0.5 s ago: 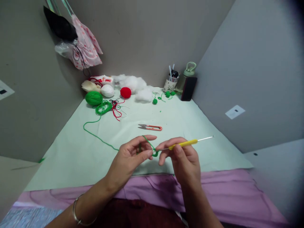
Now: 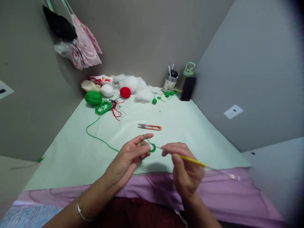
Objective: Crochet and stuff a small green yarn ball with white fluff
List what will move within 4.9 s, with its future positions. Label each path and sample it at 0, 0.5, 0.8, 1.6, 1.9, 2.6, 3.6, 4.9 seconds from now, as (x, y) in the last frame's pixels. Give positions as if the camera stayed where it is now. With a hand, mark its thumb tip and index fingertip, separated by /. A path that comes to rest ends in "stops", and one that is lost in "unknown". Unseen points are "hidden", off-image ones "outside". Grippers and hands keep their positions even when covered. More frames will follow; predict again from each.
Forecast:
yellow-handled crochet hook: (189, 160) (186, 150) (180, 150) (179, 156) (185, 154) (171, 183) (182, 150) (181, 157)
small green crocheted ring: (152, 148) (150, 146) (157, 152) (155, 152) (150, 149) (151, 153) (149, 158) (157, 159)
left hand: (152, 146)/(153, 135) (150, 145)/(153, 135) (155, 149)/(155, 136) (154, 150)/(152, 133) (150, 147)/(154, 138) (151, 150)/(151, 134) (148, 152)/(154, 143) (157, 159)/(158, 143)
right hand: (170, 152)/(163, 149) (172, 147)/(166, 145) (167, 146)/(161, 146) (164, 151)/(158, 148) (170, 150)/(164, 147) (160, 160)/(151, 155) (173, 150)/(167, 150) (167, 154)/(161, 154)

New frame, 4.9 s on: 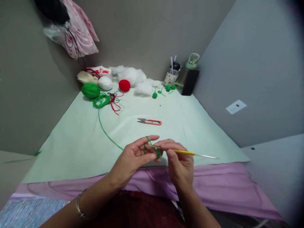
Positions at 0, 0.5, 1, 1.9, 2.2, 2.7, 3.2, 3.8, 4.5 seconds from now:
yellow-handled crochet hook: (183, 152) (185, 145) (186, 146) (183, 149) (185, 157) (183, 148) (186, 147) (184, 150) (185, 147)
small green crocheted ring: (158, 153) (153, 153) (151, 149) (156, 153) (153, 151) (155, 150) (150, 148) (154, 153) (153, 151)
left hand: (158, 154)/(159, 137) (153, 147)/(154, 135) (151, 146)/(152, 132) (155, 150)/(156, 136) (153, 147)/(154, 133) (154, 147)/(152, 131) (148, 144)/(153, 136) (154, 149)/(156, 136) (153, 149)/(153, 132)
right hand: (169, 148)/(162, 149) (174, 146)/(166, 147) (172, 147)/(164, 146) (168, 148)/(162, 147) (167, 152)/(159, 148) (168, 146)/(162, 145) (174, 144)/(169, 144) (170, 148)/(162, 149) (174, 146)/(165, 147)

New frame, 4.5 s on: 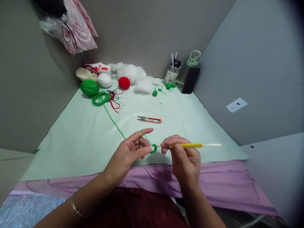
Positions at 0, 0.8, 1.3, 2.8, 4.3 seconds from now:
yellow-handled crochet hook: (186, 146) (183, 149) (166, 181) (181, 153) (185, 144)
left hand: (153, 147)/(153, 130) (153, 147)/(155, 136) (153, 145)/(154, 131) (157, 151)/(157, 135) (149, 144)/(156, 138)
right hand: (174, 144)/(166, 145) (170, 145)/(163, 145) (158, 157)/(150, 153) (165, 148)/(157, 148) (176, 142)/(170, 142)

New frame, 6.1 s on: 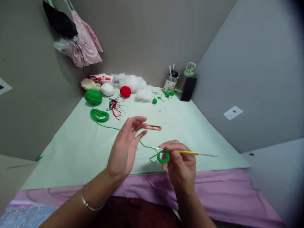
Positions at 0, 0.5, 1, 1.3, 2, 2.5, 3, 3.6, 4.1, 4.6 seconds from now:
yellow-handled crochet hook: (185, 153) (190, 159) (186, 158) (182, 146) (186, 149) (191, 152) (184, 148) (186, 150) (190, 155) (184, 150)
small green crocheted ring: (163, 156) (164, 161) (160, 152) (158, 153) (156, 153) (153, 151) (157, 157) (156, 155) (151, 151) (158, 157)
left hand: (126, 117)/(141, 119) (123, 121)/(146, 152) (158, 149)/(157, 133) (157, 149)/(156, 135) (155, 148)/(152, 132) (152, 147)/(155, 137) (156, 150)/(157, 139) (156, 151)/(155, 136) (151, 148)/(156, 140) (157, 153)/(159, 143)
right hand: (173, 149)/(167, 148) (174, 156)/(169, 154) (167, 151)/(163, 149) (173, 145)/(165, 148) (176, 148)/(168, 150) (178, 147)/(173, 147) (176, 147)/(168, 150) (178, 150)/(169, 149) (176, 150)/(171, 149) (175, 149)/(168, 151)

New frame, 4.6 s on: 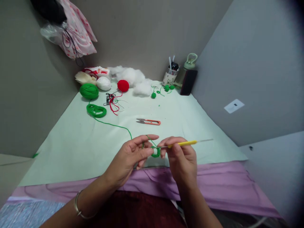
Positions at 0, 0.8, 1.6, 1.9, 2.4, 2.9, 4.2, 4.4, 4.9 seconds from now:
yellow-handled crochet hook: (183, 144) (177, 169) (185, 149) (184, 152) (186, 146) (178, 180) (186, 149) (186, 144) (185, 154)
small green crocheted ring: (156, 152) (154, 147) (156, 154) (158, 154) (154, 154) (153, 154) (151, 149) (150, 149) (154, 151)
left hand: (155, 148)/(158, 138) (156, 148)/(154, 130) (156, 152)/(159, 137) (158, 150)/(160, 136) (155, 147)/(157, 139) (155, 149)/(157, 139) (155, 147)/(155, 131) (153, 147)/(156, 135) (155, 148)/(155, 135)
right hand: (174, 143)/(167, 146) (158, 152)/(154, 148) (172, 147)/(166, 148) (169, 150)/(163, 149) (174, 147)/(167, 149) (160, 159)/(153, 154) (172, 146)/(167, 146) (177, 143)/(172, 143) (168, 151)/(163, 151)

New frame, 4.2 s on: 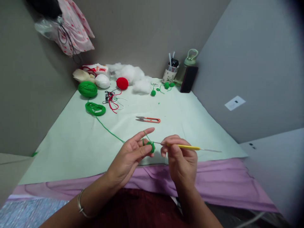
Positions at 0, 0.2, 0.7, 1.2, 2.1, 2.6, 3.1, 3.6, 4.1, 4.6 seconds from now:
yellow-handled crochet hook: (186, 147) (186, 142) (185, 152) (186, 148) (191, 149) (194, 152) (194, 159) (177, 187) (188, 161) (188, 160)
left hand: (155, 145)/(154, 129) (152, 145)/(155, 133) (155, 146)/(155, 133) (154, 143)/(155, 134) (153, 145)/(152, 131) (154, 147)/(154, 133) (154, 146)/(153, 135) (147, 144)/(152, 139) (149, 144)/(149, 133) (154, 145)/(152, 131)
right hand: (172, 144)/(167, 143) (177, 140)/(172, 141) (168, 149)/(163, 149) (172, 146)/(166, 146) (176, 147)/(169, 147) (178, 149)/(170, 150) (173, 153)/(166, 152) (155, 159)/(149, 154) (166, 152)/(158, 151) (168, 151)/(159, 150)

